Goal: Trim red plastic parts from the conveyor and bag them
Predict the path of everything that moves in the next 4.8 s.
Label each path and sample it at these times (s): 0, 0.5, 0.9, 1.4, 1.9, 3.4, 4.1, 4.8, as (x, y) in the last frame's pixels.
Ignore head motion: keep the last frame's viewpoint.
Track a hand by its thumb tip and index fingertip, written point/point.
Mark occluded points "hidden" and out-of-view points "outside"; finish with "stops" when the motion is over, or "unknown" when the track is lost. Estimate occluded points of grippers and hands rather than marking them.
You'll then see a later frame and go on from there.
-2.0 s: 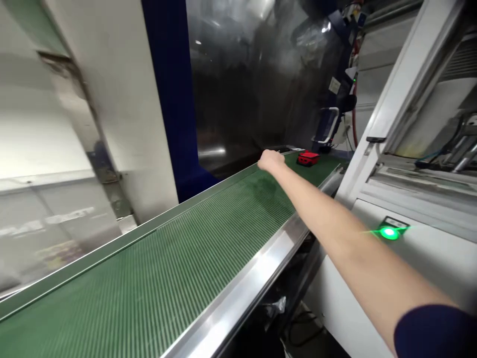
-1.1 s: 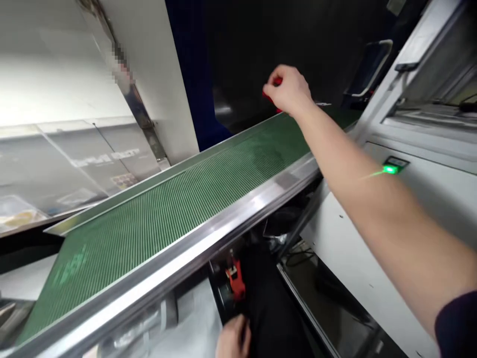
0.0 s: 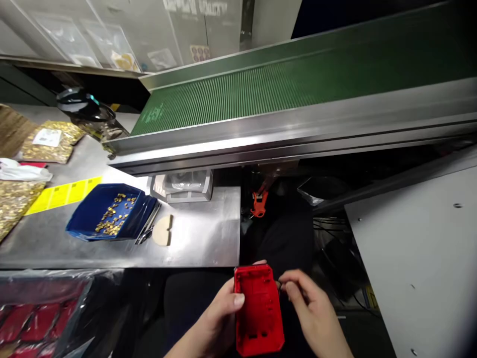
red plastic housing with black trim: (258, 309) (250, 345) (254, 348) (254, 349) (253, 347) (194, 353) (197, 357) (217, 337)
small metal nail clipper: (146, 236) (146, 236) (146, 236) (146, 236) (146, 236) (146, 236) (141, 243) (227, 236)
left hand: (243, 296)/(264, 267) (231, 311)/(255, 309) (234, 310)/(264, 302) (235, 306)/(264, 297) (234, 305)/(264, 298) outside/(194, 299) (149, 356)/(198, 294) (186, 324)/(214, 286)
right hand: (283, 285)/(275, 286) (252, 272)/(244, 292) (260, 272)/(251, 288) (261, 274)/(251, 286) (279, 263)/(273, 278) (163, 242)/(161, 229) (144, 244)/(145, 247) (219, 238)/(221, 235)

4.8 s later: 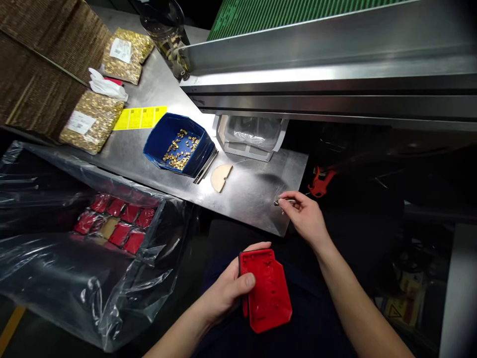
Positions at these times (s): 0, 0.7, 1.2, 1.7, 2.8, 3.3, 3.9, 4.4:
red plastic housing with black trim: (265, 289) (275, 292) (277, 294) (278, 291) (281, 296) (274, 289) (274, 287) (279, 302)
small metal nail clipper: (284, 202) (273, 264) (273, 265) (289, 211) (293, 250) (278, 281) (276, 279) (289, 208)
left hand: (253, 278)/(267, 246) (281, 289)/(279, 246) (286, 294)/(283, 247) (270, 280)/(277, 247) (277, 297)/(289, 253) (288, 329)/(283, 248) (292, 329)/(282, 248) (278, 342)/(281, 249)
right hand: (279, 202)/(278, 199) (279, 271)/(273, 260) (279, 271)/(270, 263) (289, 215)/(290, 209) (293, 260)/(288, 252) (276, 291)/(277, 292) (277, 285)/(279, 295) (282, 210)/(286, 206)

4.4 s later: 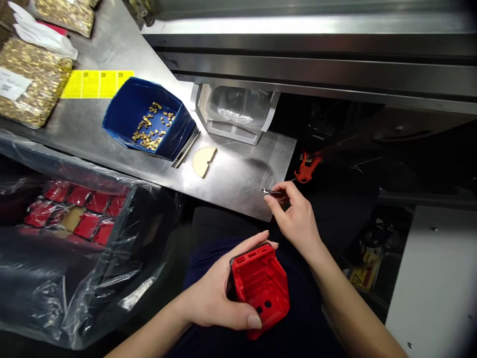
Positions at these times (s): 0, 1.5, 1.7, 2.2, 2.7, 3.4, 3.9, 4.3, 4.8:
red plastic housing with black trim: (261, 288) (249, 248) (253, 241) (269, 255) (255, 291) (248, 275) (243, 273) (241, 270) (249, 251)
small metal nail clipper: (274, 194) (229, 171) stops
left hand: (258, 330)/(264, 235) (238, 217)/(249, 216) (240, 209)/(254, 210) (272, 257)/(275, 239) (243, 266)/(255, 256) (236, 255)/(249, 243) (245, 280)/(251, 247) (234, 246)/(252, 238) (251, 255)/(244, 215)
right hand: (267, 196)/(271, 191) (252, 272)/(252, 273) (258, 266)/(259, 269) (272, 261)/(261, 262) (257, 303)/(253, 300) (248, 293)/(250, 291) (245, 303)/(250, 297) (239, 300)/(241, 284) (251, 275)/(248, 275)

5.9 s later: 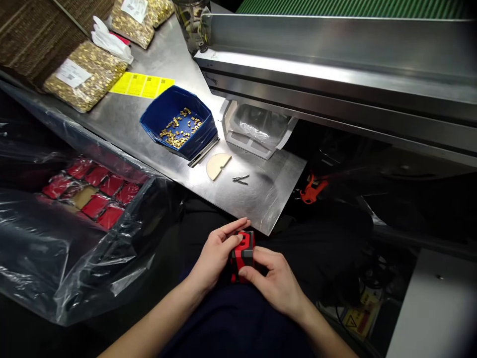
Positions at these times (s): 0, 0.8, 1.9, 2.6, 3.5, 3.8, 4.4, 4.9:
red plastic housing with black trim: (243, 255) (255, 250) (209, 295) (216, 289) (222, 287) stops
beige half-round pad: (218, 165) (218, 165) (218, 165) (240, 292) (243, 293) (241, 292) (241, 287) (246, 286)
left hand: (244, 233)/(248, 219) (241, 287)/(239, 222) (200, 255)/(228, 244) (212, 246)/(233, 253) (225, 244)/(240, 253) (224, 243)/(239, 251) (224, 242)/(240, 255) (224, 242)/(240, 255)
right hand: (240, 269)/(240, 273) (266, 239)/(254, 234) (227, 176)/(224, 173) (247, 307)/(236, 301) (242, 299)/(247, 303) (243, 298)/(247, 302) (247, 291)/(251, 295) (251, 292)/(255, 297)

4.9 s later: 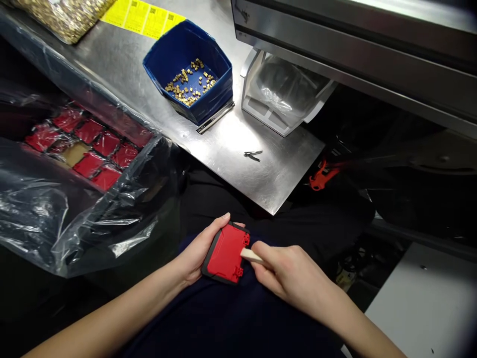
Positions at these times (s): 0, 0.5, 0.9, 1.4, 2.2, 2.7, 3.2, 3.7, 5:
red plastic housing with black trim: (227, 254) (225, 252) (225, 251) (225, 250) (228, 248) (230, 251) (219, 253) (219, 233) (244, 216)
beige half-round pad: (251, 256) (247, 253) (243, 259) (250, 249) (239, 249) (246, 256) (259, 198) (218, 124) (218, 124)
left hand: (230, 213)/(244, 228) (228, 213)/(242, 226) (229, 212)/(242, 226) (228, 213)/(242, 227) (231, 210)/(244, 230) (234, 211)/(244, 233) (213, 211)/(235, 220) (215, 208)/(233, 207) (255, 206)/(247, 199)
right hand: (256, 261)/(261, 266) (249, 266)/(255, 270) (248, 263)/(254, 266) (253, 260)/(256, 262) (247, 257)/(252, 260) (247, 257)/(253, 261) (260, 187)/(257, 187) (334, 181)/(326, 178) unknown

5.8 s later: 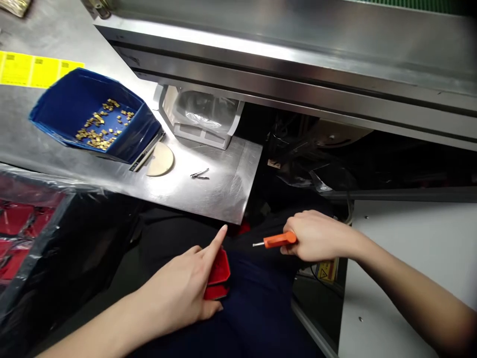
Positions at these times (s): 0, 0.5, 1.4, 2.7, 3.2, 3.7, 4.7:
red plastic housing with black trim: (215, 274) (209, 255) (220, 272) (227, 190) stops
orange air blow gun: (280, 240) (271, 274) (271, 173) stops
left hand: (212, 303)/(224, 230) (206, 230)/(211, 227) (212, 244)/(228, 237) (208, 232)/(209, 223) (220, 109)/(214, 107) (214, 107)/(208, 110) (270, 220)/(253, 227)
right hand: (283, 256)/(302, 254) (301, 275)/(297, 274) (277, 171)/(268, 164) (225, 201)/(219, 197) (236, 233)/(231, 232) (247, 235)/(242, 240) (260, 234)/(254, 236)

